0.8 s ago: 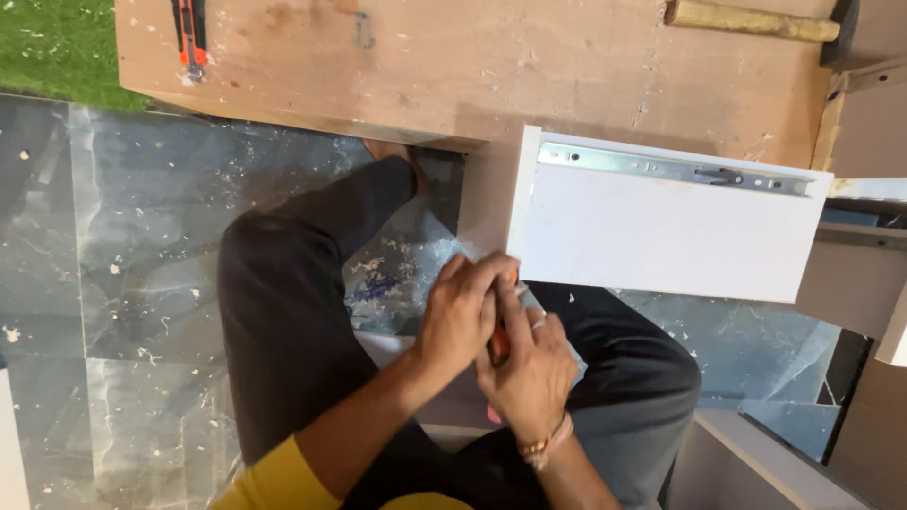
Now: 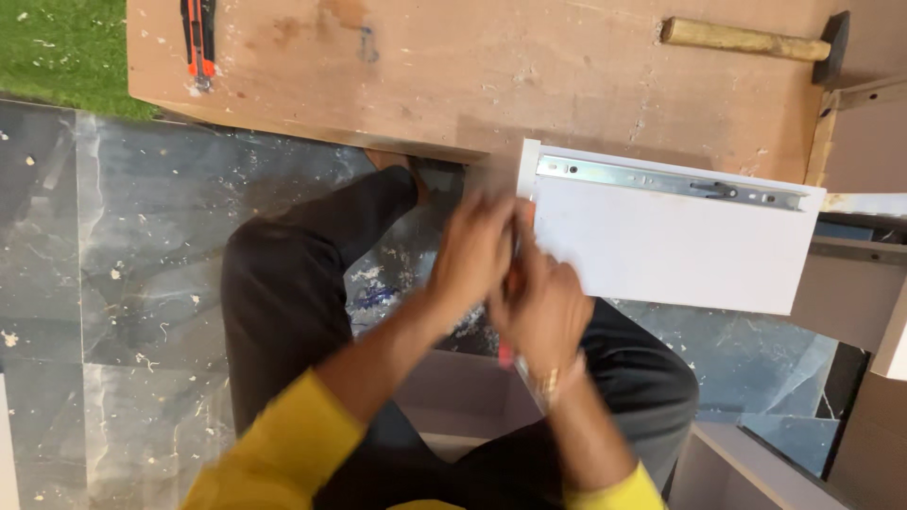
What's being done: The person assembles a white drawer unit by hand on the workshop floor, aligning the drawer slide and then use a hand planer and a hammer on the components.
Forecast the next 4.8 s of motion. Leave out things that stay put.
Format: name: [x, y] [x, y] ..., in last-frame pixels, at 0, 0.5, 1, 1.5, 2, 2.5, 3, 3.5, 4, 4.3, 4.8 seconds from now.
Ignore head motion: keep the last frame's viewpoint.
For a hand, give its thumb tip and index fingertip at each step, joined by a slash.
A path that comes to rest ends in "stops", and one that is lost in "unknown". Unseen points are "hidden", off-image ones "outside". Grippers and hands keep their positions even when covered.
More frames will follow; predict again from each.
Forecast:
orange and red hand planer: [514, 280] [499, 353] [517, 272] [537, 143] [524, 230] [502, 349] [506, 310] [536, 170] [526, 184] [507, 292] [530, 156]
left hand: [507, 222]/[522, 204] [494, 281]/[511, 264] [505, 210]/[519, 194] [530, 91]/[545, 65] [517, 170]/[522, 156] [497, 285]/[512, 273] [498, 252]/[511, 234] [532, 111]/[546, 86] [522, 125]/[532, 108] [506, 226]/[517, 210] [528, 90]/[545, 66]
right hand: [500, 271]/[525, 211] [481, 339]/[503, 276] [497, 258]/[527, 201] [514, 133]/[545, 67] [510, 221]/[536, 159] [488, 336]/[511, 277] [491, 302]/[515, 241] [516, 168]/[549, 99] [516, 179]/[539, 114] [489, 281]/[520, 219] [511, 154]/[538, 85]

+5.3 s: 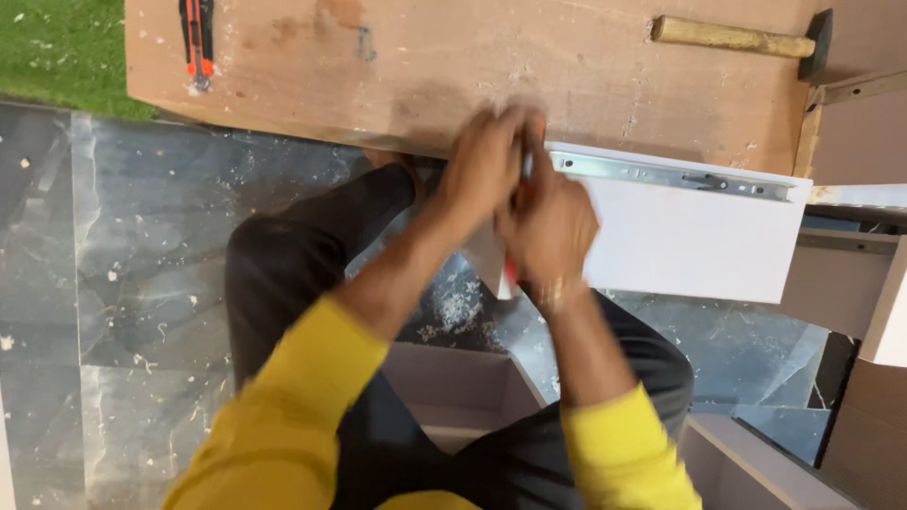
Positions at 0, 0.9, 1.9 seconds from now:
orange and red hand planer: [523, 197] [524, 171] [631, 293]
left hand: [518, 135]/[531, 117] [521, 113]/[539, 87] [444, 269]/[506, 246]
right hand: [506, 184]/[534, 125] [504, 169]/[536, 105] [658, 295]/[652, 235]

